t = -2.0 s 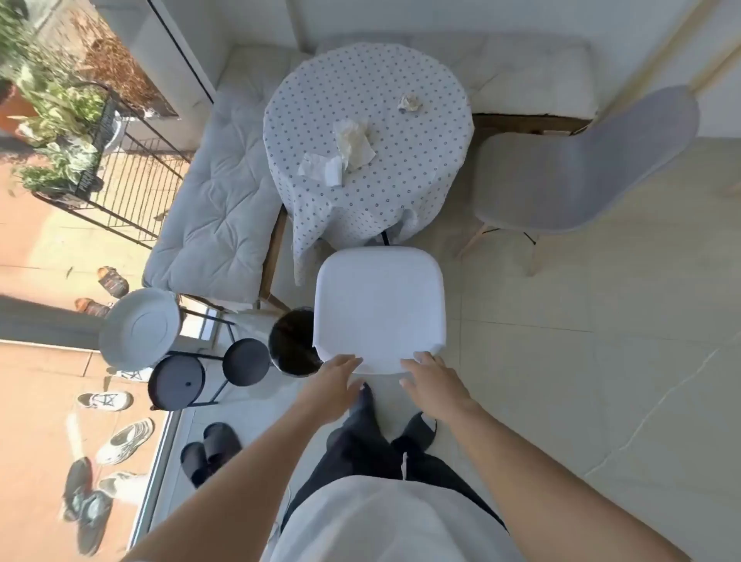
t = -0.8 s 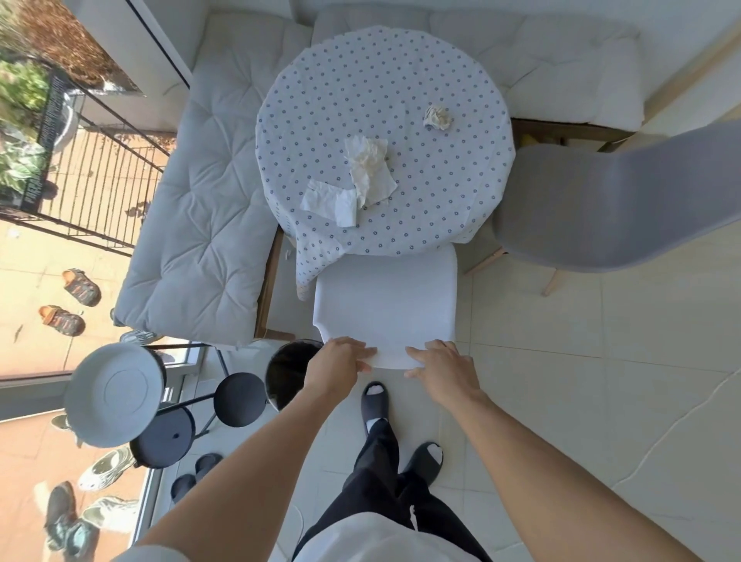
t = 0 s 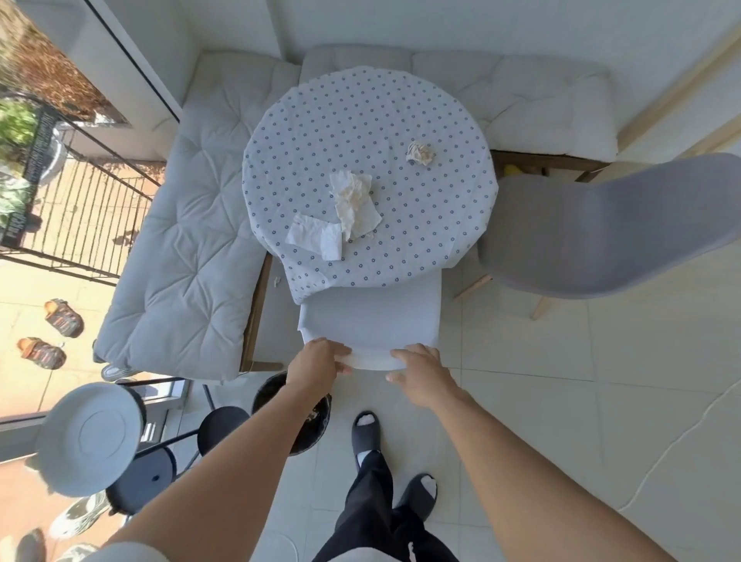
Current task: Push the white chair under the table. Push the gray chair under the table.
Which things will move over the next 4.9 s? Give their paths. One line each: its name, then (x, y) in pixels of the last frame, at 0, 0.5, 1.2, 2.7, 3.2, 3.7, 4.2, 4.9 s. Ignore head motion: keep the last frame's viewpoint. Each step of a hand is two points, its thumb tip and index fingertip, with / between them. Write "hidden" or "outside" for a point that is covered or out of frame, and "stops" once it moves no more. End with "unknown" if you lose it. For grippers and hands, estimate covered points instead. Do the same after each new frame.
white chair: (372, 315) (409, 316) stops
gray chair: (591, 232) (591, 232) (591, 232) (591, 232) (591, 232) (591, 232) (587, 226) (557, 207)
left hand: (346, 362)/(349, 350) (437, 285)/(421, 306) outside/(686, 281) outside outside/(726, 145) outside outside/(726, 210) (696, 203)/(674, 190)
right hand: (390, 372)/(394, 351) (527, 343)/(531, 331) outside outside outside outside/(738, 169) outside/(725, 181) (715, 164)/(681, 156)

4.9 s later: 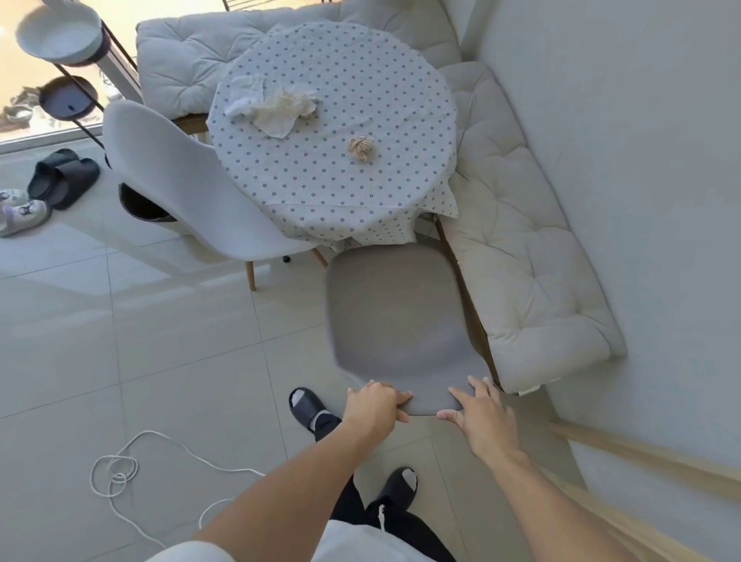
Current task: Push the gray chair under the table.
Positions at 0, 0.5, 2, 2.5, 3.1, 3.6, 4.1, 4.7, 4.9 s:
gray chair: (403, 328) (397, 297) (373, 275) stops
left hand: (391, 409)/(409, 390) (395, 351)/(397, 335) (376, 297)/(370, 281) (263, 261)/(263, 240) (74, 276)/(80, 256) outside (21, 110)/(39, 105) (113, 41)/(133, 48) (145, 42)/(162, 50)
right hand: (437, 408)/(451, 384) (426, 347)/(443, 329) (422, 257)/(428, 255) (350, 214)/(358, 208) (238, 221)/(252, 212) (161, 155)/(177, 149) (200, 114)/(218, 113) (249, 110)/(274, 118) (256, 125)/(279, 133)

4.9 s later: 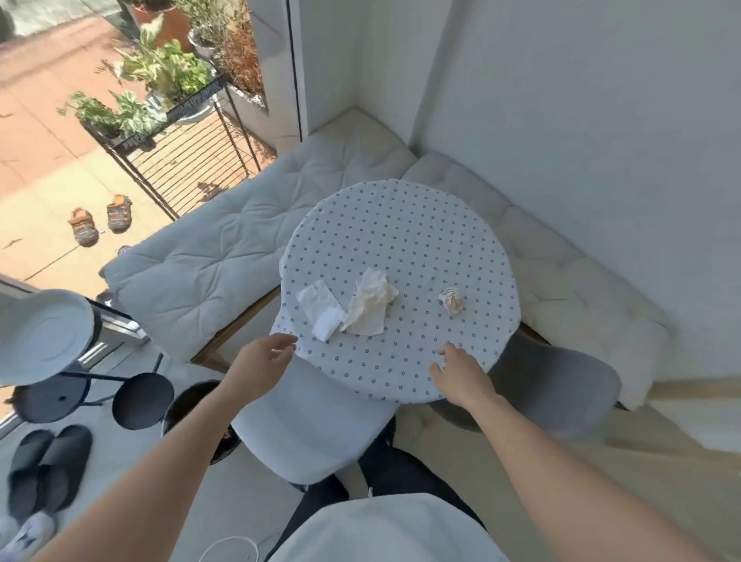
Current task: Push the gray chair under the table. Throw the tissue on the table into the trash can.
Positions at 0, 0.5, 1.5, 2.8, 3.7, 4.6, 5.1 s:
crumpled tissue ball: (452, 300) (452, 300) (453, 314) (338, 375) (164, 435) (197, 435) (208, 439)
thin white tissue: (367, 305) (367, 305) (367, 311) (258, 381) (92, 485) (163, 458) (203, 451)
left hand: (290, 347)/(297, 339) (337, 309)/(340, 310) (372, 293)/(372, 285) (211, 433)/(213, 430) outside (62, 483)/(68, 482) (130, 450)/(136, 450)
right hand: (435, 362)/(441, 351) (458, 315)/(466, 306) (458, 313)/(456, 303) (321, 422)/(327, 396) (90, 519)/(98, 485) (131, 458)/(142, 441) (152, 452)/(160, 438)

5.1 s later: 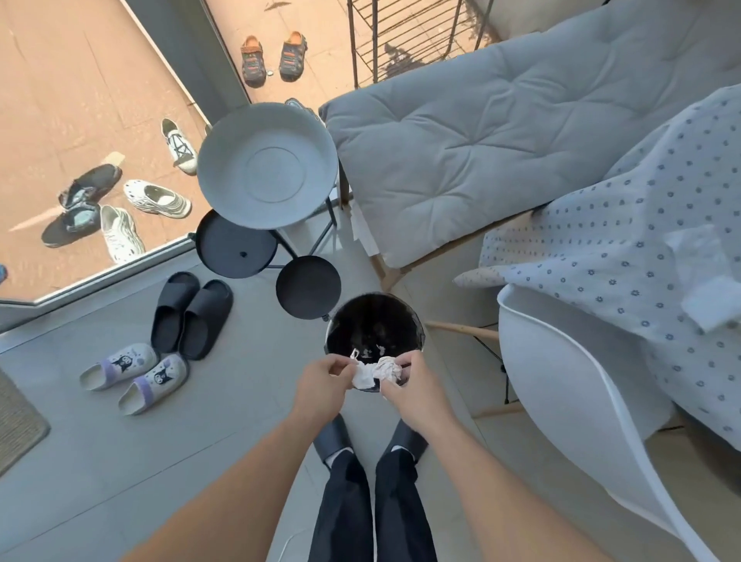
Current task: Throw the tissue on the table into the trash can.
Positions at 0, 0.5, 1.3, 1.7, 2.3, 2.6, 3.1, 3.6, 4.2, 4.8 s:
crumpled tissue ball: (388, 370) (367, 354) stops
thin white tissue: (365, 374) (386, 335) stops
folded white tissue: (706, 278) (706, 278) (706, 278) (706, 278) (706, 278) (706, 278) (697, 269) (711, 267) outside outside
left hand: (353, 367)/(359, 370) (346, 374)/(343, 361) (502, 470)/(518, 459) outside outside outside (735, 306)/(715, 304) outside outside outside
right hand: (386, 385)/(394, 368) (394, 375)/(407, 352) outside outside outside outside outside outside outside outside

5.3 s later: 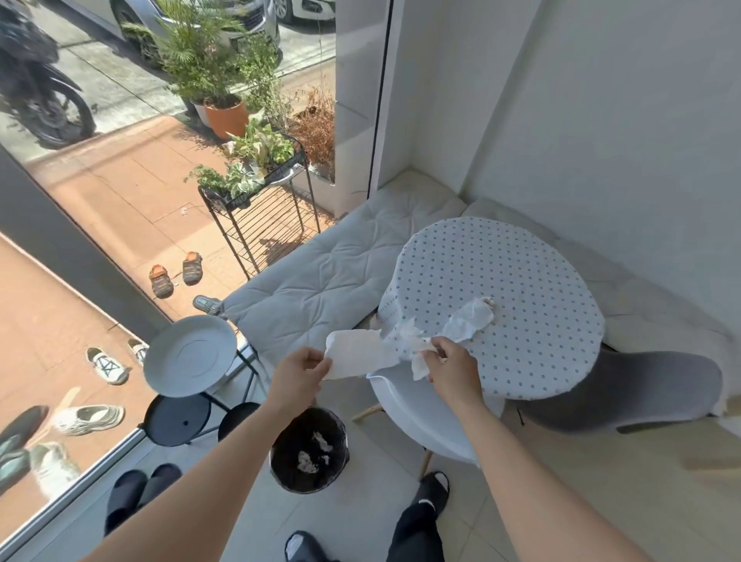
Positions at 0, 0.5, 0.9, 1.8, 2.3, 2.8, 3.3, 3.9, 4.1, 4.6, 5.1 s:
folded white tissue: (355, 352) (303, 412) (292, 433) (298, 474) (305, 462) stops
ragged white tissue: (411, 346) (349, 411) (318, 439) (320, 456) stops
wrinkled white tissue: (468, 320) (468, 320) (468, 320) (468, 320) (468, 320) (468, 320) (468, 320) (468, 320) (468, 320) (473, 318) (445, 321)
small stained tissue wad: (489, 302) (489, 302) (489, 302) (489, 302) (489, 302) (489, 302) (489, 302) (489, 302) (489, 302) (486, 302) (476, 312)
left hand: (330, 360)/(327, 366) (268, 417)/(268, 422) (262, 439)/(262, 443) (283, 468)/(284, 465) (274, 441)/(276, 441) (274, 404)/(281, 405) (332, 356)/(339, 360) (435, 317)/(436, 319) (452, 311)/(452, 313) (472, 331)/(465, 311) (433, 315)/(434, 315)
right hand: (428, 351)/(423, 349) (356, 408)/(356, 418) (313, 434)/(313, 441) (318, 454)/(317, 444) (315, 432)/(315, 422) (331, 407)/(332, 389) (426, 381)/(426, 367) (506, 327)/(506, 320) (508, 314)/(508, 308) (500, 304)/(497, 290) (485, 309)/(482, 302)

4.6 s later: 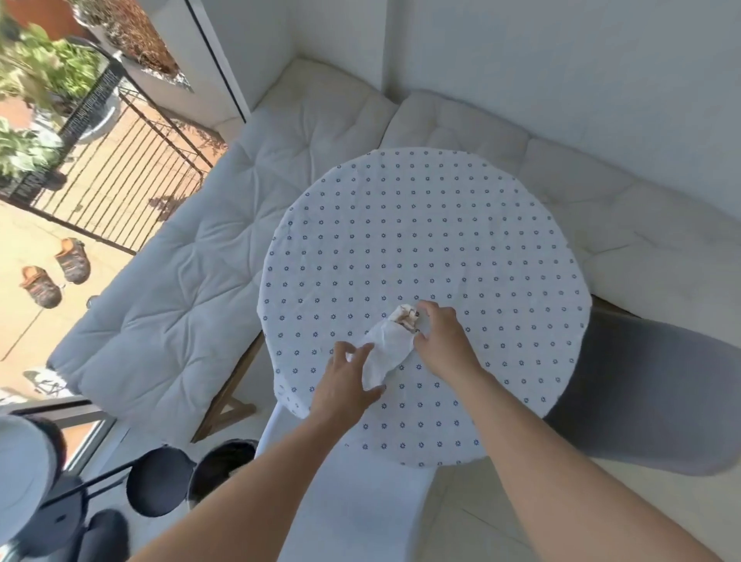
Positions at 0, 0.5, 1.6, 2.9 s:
wrinkled white tissue: (386, 351) (341, 368) outside (159, 548)
small stained tissue wad: (406, 316) (396, 327) (171, 551) (198, 541)
left hand: (379, 388)/(370, 347) (316, 371)/(317, 372) outside outside
right hand: (421, 333)/(418, 303) (403, 335)/(399, 321) outside (200, 546)/(201, 542)

